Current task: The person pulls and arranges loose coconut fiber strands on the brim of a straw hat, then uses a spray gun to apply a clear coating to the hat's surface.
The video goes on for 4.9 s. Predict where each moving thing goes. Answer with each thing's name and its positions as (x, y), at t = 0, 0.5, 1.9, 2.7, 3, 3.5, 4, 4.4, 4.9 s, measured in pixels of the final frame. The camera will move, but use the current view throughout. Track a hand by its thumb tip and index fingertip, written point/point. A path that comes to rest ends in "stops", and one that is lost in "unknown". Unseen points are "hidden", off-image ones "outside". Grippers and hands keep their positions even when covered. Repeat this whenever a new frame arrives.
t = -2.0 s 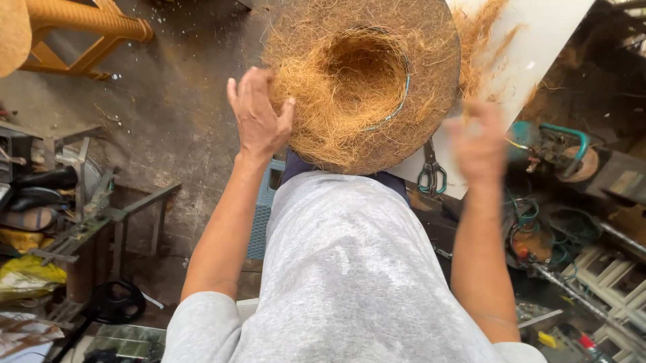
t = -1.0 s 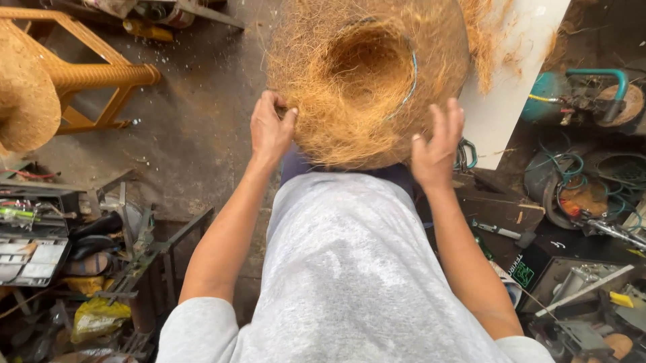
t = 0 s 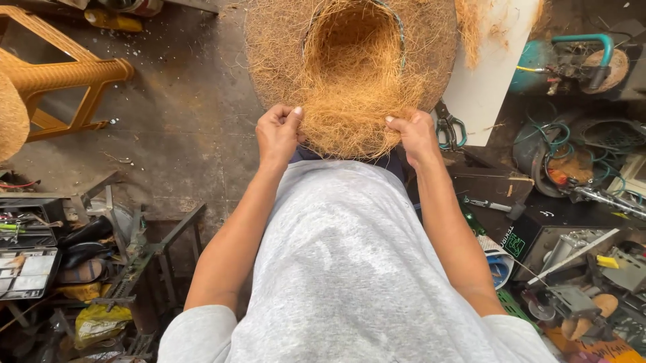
matted bunch of coconut fiber: (348, 115) (365, 113) (357, 104) (351, 107) (349, 107) (354, 97) (352, 101) (351, 97) (354, 105)
left hand: (297, 111)/(299, 115) (338, 151)/(346, 125) (395, 143)/(404, 106) (384, 147)/(393, 111) (391, 155)/(399, 113) (408, 112)/(398, 75) (402, 108)/(401, 74) (410, 105)/(398, 71) (319, 111)/(316, 117)
right hand: (388, 122)/(395, 110) (405, 115)/(405, 115) (421, 73)/(426, 69) (499, 128)/(501, 118) (482, 73)/(470, 51) (407, 78)/(412, 70) (413, 84)/(414, 79) (419, 88)/(417, 83) (348, 138)/(341, 105)

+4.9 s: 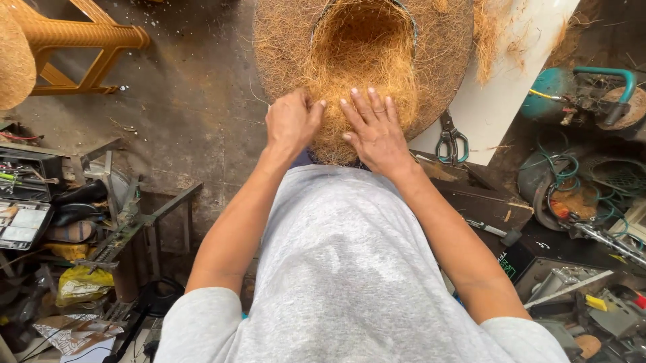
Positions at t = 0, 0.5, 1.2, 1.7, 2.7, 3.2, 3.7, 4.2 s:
yellow coiled air hose: (543, 95) (543, 95) (543, 95) (543, 95) (543, 95) (543, 95) (543, 95) outside
left hand: (317, 104)/(314, 110) (294, 83)/(299, 92) (306, 65)/(299, 60) (367, 65)/(374, 53) outside (412, 85)/(408, 54) (551, 27)/outside unknown
right hand: (342, 135)/(340, 101) (347, 134)/(343, 103) (351, 132)/(350, 103) (403, 65)/(395, 53) (371, 32)/(390, 3) (501, 70)/(525, 50) outside unknown

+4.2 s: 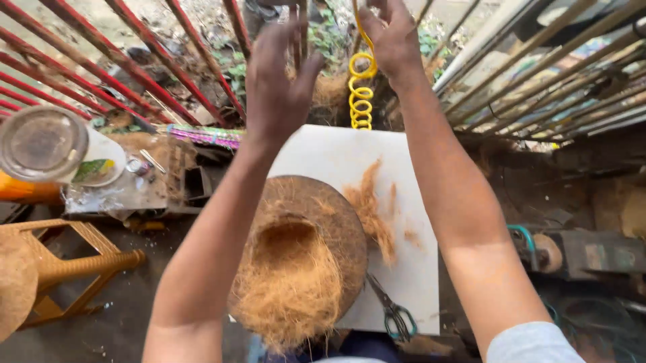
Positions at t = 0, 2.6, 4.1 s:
yellow coiled air hose: (361, 86) (415, 115) (440, 236)
left hand: (316, 54)/(307, 26) (328, 17)/outside (424, 257)/(426, 263)
right hand: (362, 8)/outside (474, 91)/(488, 84) unknown

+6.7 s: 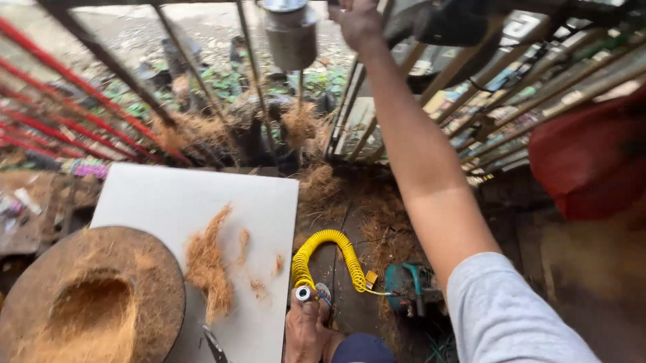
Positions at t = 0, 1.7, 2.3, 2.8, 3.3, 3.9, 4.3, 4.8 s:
yellow coiled air hose: (323, 247) (356, 223) (351, 231) (265, 348) outside outside outside outside
green spray gun with silver cup: hidden hidden outside (315, 233) outside outside outside outside
left hand: (308, 297)/(314, 288) (307, 273)/(314, 271) (312, 278)/(307, 263) (234, 358)/(246, 342) outside outside outside outside

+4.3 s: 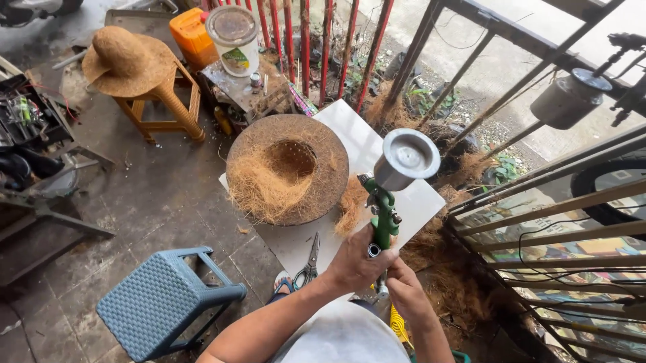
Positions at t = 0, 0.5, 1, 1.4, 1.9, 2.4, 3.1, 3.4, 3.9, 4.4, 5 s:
yellow coiled air hose: (397, 321) (401, 322) (394, 292) (404, 287) (414, 286) (416, 286) (419, 281) (425, 273) (421, 275) (425, 278) (420, 287)
green spray gun with silver cup: (391, 197) (403, 197) (403, 174) (397, 142) (423, 133) (443, 113) (471, 104) (490, 121) (507, 132) (534, 136) (525, 143)
left hand: (394, 248)/(390, 242) (412, 259)/(399, 256) (411, 230)/(403, 223) (405, 207)/(402, 205) (417, 207)/(414, 193) (455, 166)/(441, 165) (487, 139)/(483, 142) (514, 138)/(499, 145) (540, 142)/(516, 153) (567, 171)/(539, 179) (552, 185)/(530, 190)
right hand: (386, 280)/(376, 246) (379, 284)/(372, 273) (383, 284)/(368, 281) (430, 272)/(413, 264) (442, 268)/(441, 245) (443, 253)/(442, 235) (447, 249)/(442, 234) (449, 245)/(444, 236) (444, 251)/(438, 249) (457, 264)/(445, 259) (465, 269)/(443, 270)

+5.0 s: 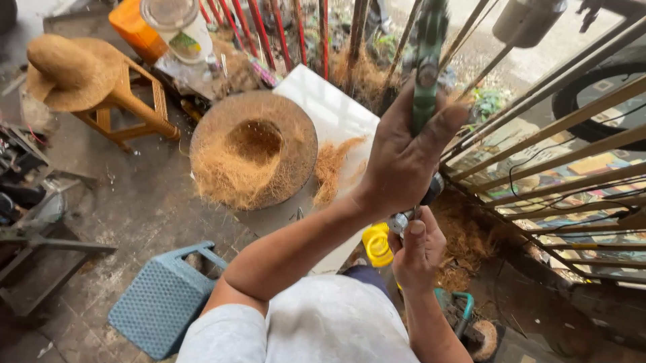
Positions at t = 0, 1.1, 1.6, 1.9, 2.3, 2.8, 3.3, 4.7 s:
brown wide-brimmed hat form: (253, 148) (253, 148) (253, 148) (253, 148) (253, 148) (253, 148) (253, 148) (272, 132)
matted bunch of coconut fiber: (232, 175) (232, 175) (232, 175) (232, 175) (232, 175) (232, 175) (232, 175) (265, 167)
yellow coiled air hose: (378, 245) (371, 219) (366, 209) (364, 211) (365, 210) (367, 207) (331, 245) (279, 237)
green spray gun with silver cup: (428, 71) (482, 210) (500, 245) (501, 250) (502, 257) (495, 259) (392, 206) (292, 165)
left hand: (460, 115)/(445, 125) (390, 236)/(394, 211) (406, 226)/(409, 206) (407, 236)/(410, 221) (407, 242)/(406, 237) (408, 242)/(409, 232) (255, 180)/(242, 170) (241, 188)/(235, 183)
right hand: (417, 219)/(402, 223) (428, 222)/(420, 188) (444, 255)/(438, 239) (443, 261)/(433, 247) (436, 272)/(426, 257) (427, 282)/(419, 265) (349, 226)/(354, 223) (275, 182)/(276, 189)

